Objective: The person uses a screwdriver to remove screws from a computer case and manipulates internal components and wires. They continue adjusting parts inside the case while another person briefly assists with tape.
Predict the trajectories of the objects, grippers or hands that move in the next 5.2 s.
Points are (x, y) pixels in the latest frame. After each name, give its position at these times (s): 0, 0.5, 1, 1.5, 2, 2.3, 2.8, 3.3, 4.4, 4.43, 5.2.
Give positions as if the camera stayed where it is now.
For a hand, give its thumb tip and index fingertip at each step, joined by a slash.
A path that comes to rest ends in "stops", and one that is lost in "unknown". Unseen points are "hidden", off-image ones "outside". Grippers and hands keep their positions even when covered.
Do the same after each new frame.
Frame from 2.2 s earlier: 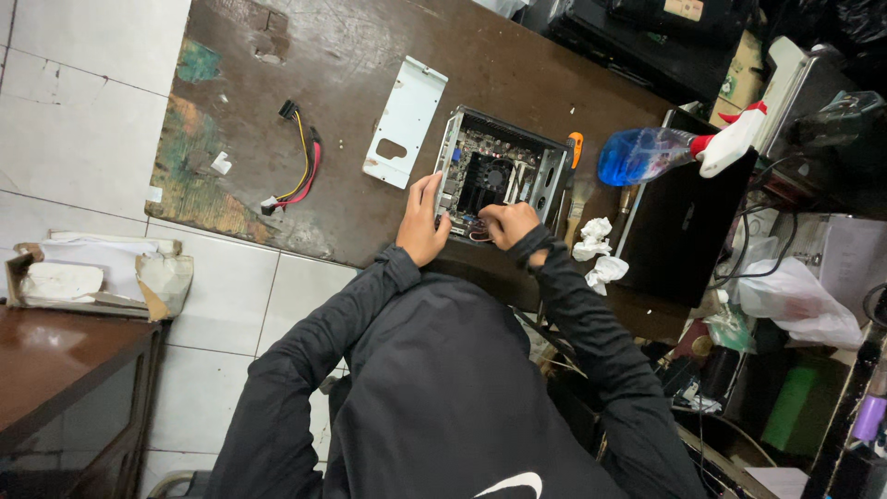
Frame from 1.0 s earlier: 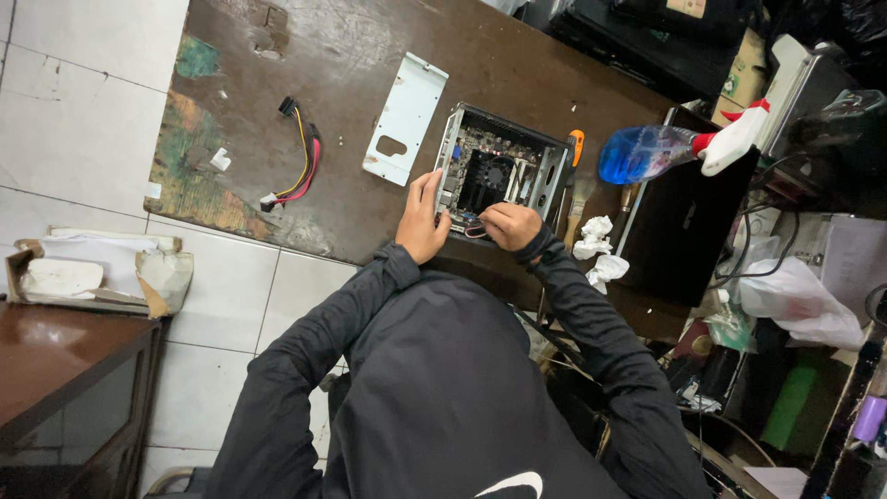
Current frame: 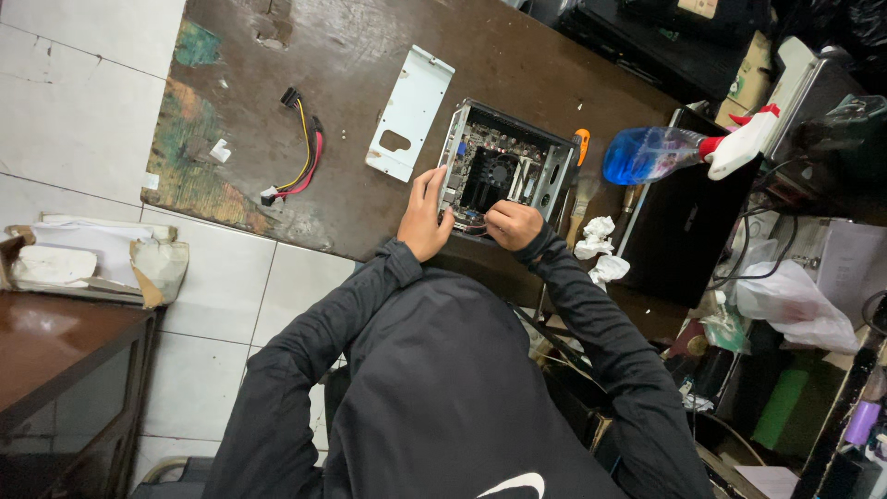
right hand: (484, 217)/(494, 226) (483, 220)/(494, 225) (484, 223)/(492, 224) (496, 221)/(492, 216) (483, 227)/(486, 217) (482, 223)/(488, 222) (480, 222)/(481, 220) (476, 219)/(477, 216) (482, 218)/(484, 219) stops

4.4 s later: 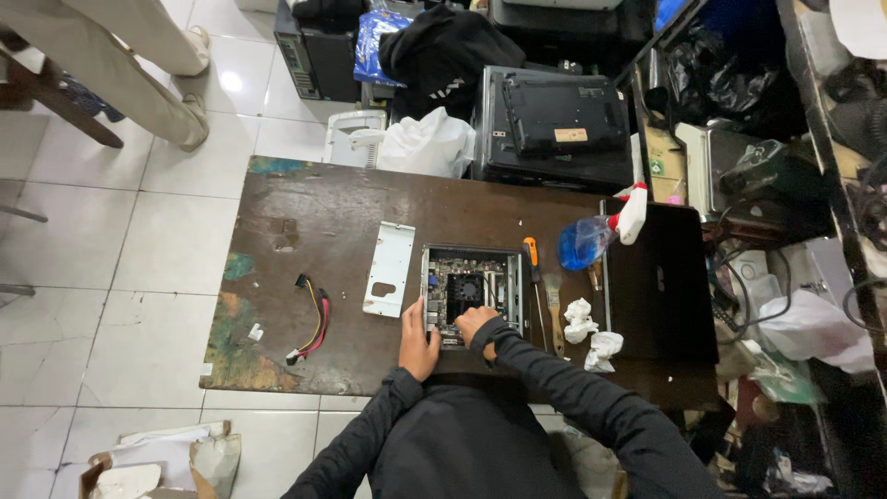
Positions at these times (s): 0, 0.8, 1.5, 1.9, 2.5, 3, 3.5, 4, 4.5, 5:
left hand: (435, 333)/(423, 297) (436, 333)/(424, 297) (436, 333)/(423, 297) (435, 333)/(423, 297) (436, 333)/(423, 298) (439, 332)/(425, 299) (464, 342)/(455, 336) stops

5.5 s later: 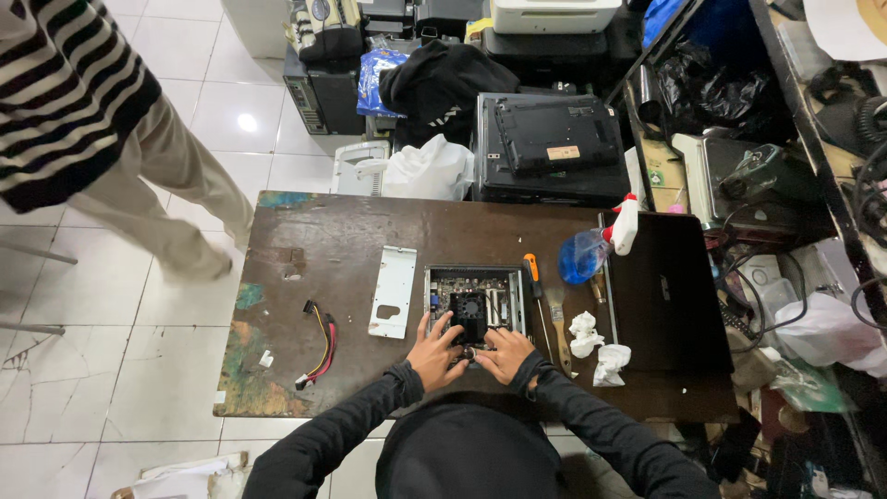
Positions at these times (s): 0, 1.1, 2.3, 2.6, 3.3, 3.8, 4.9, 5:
bundle of thin case wires with connectors: (468, 353) (471, 352) (472, 353) (472, 354) (472, 355) (492, 351) (502, 327) (505, 326)
left hand: (468, 362)/(458, 353) (467, 361)/(463, 353) (467, 361)/(464, 351) (467, 363)/(458, 356) (466, 363)/(465, 352) (465, 359)/(464, 349) (501, 341)/(501, 306) (502, 329)/(503, 321)
right hand: (475, 360)/(478, 355) (477, 360)/(476, 352) (478, 361)/(475, 353) (483, 354)/(480, 346) (479, 357)/(480, 356) (512, 341)/(506, 337) (506, 320)/(504, 313) (509, 317)/(507, 311)

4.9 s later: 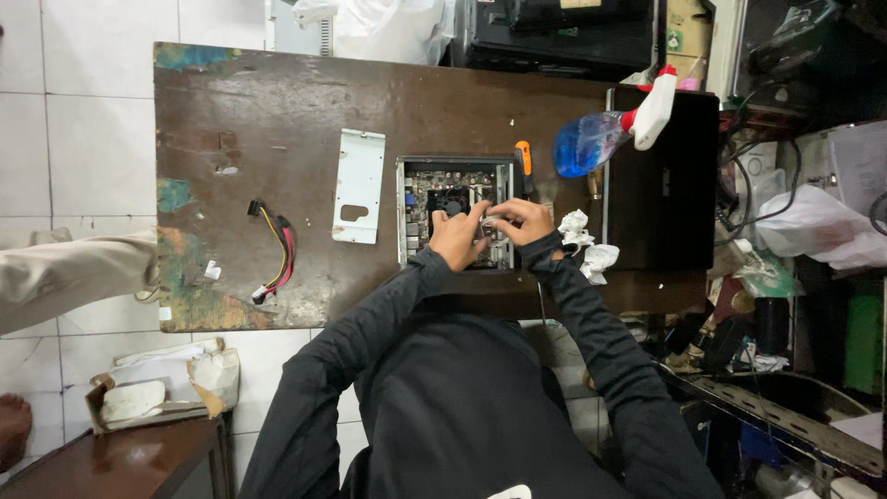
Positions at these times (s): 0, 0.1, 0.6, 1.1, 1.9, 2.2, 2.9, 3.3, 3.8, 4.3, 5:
bundle of thin case wires with connectors: (486, 229) (490, 228) (483, 241) (477, 243) (485, 246) (485, 247) (481, 246) stops
left hand: (484, 244)/(487, 204) (486, 231)/(488, 222) (482, 267)/(482, 260) (460, 272)/(463, 257) (486, 252)/(487, 238) (485, 249)/(486, 241) (479, 246)/(480, 236) (483, 250)/(483, 242) (479, 250)/(479, 244) (473, 243)/(478, 232) (473, 245)/(480, 233)
right hand: (492, 221)/(489, 213) (495, 218)/(493, 212) (488, 230)/(501, 203) (493, 236)/(490, 227) (491, 243)/(495, 230) (485, 250)/(490, 240) stops

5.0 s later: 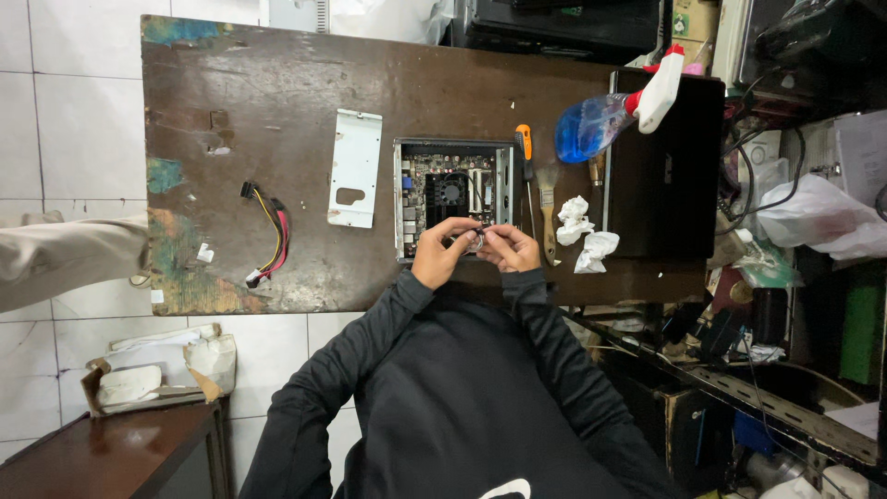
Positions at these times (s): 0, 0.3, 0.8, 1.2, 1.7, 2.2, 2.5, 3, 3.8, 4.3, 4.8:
bundle of thin case wires with connectors: (477, 238) (477, 240) (473, 242) (467, 246) (457, 257) (473, 259) (472, 255) (470, 257) (481, 226) (470, 224) (465, 241)
left hand: (473, 232)/(480, 220) (477, 235)/(482, 227) (479, 255)/(475, 234) (464, 251)/(463, 243) (453, 260)/(455, 251) (470, 262)/(472, 256) (468, 256)/(470, 250) (465, 260)/(469, 250) (472, 259)/(465, 253) (447, 241)/(456, 239) (424, 273)/(423, 232)
right hand: (489, 235)/(487, 229) (490, 236)/(487, 230) (483, 245)/(482, 238) (470, 256)/(471, 247) (459, 260)/(456, 259) (477, 260)/(483, 258) (476, 261)/(479, 252) (474, 259)/(474, 254) (484, 215)/(484, 211) (484, 244)/(486, 244) (480, 245)/(486, 242)

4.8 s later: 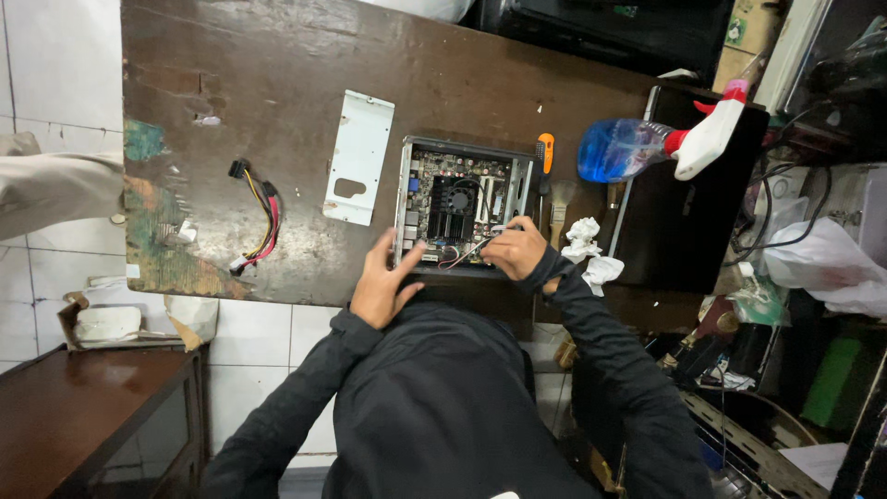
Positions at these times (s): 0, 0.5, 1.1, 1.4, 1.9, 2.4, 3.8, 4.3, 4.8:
open small computer case: (466, 207) (462, 193) (466, 200) (472, 216) (483, 215) stops
bundle of thin case wires with connectors: (466, 252) (465, 239) (453, 249) (442, 248) (447, 235) (452, 239) (465, 245) (458, 245) (453, 246)
left hand: (419, 283)/(423, 243) (401, 246)/(394, 238) (389, 224)/(386, 213) (397, 197)/(394, 189) (415, 167)/(447, 160) (404, 237)/(408, 218) (469, 250)/(467, 239) (464, 240)/(463, 228) (455, 240)/(457, 228)
right hand: (481, 259)/(487, 256) (480, 254)/(479, 249) (453, 277)/(449, 272) (430, 276)/(428, 271) (451, 235)/(451, 227) (471, 233)/(469, 225) (475, 251)/(476, 237) (464, 247)/(467, 240) (459, 245)/(458, 243)

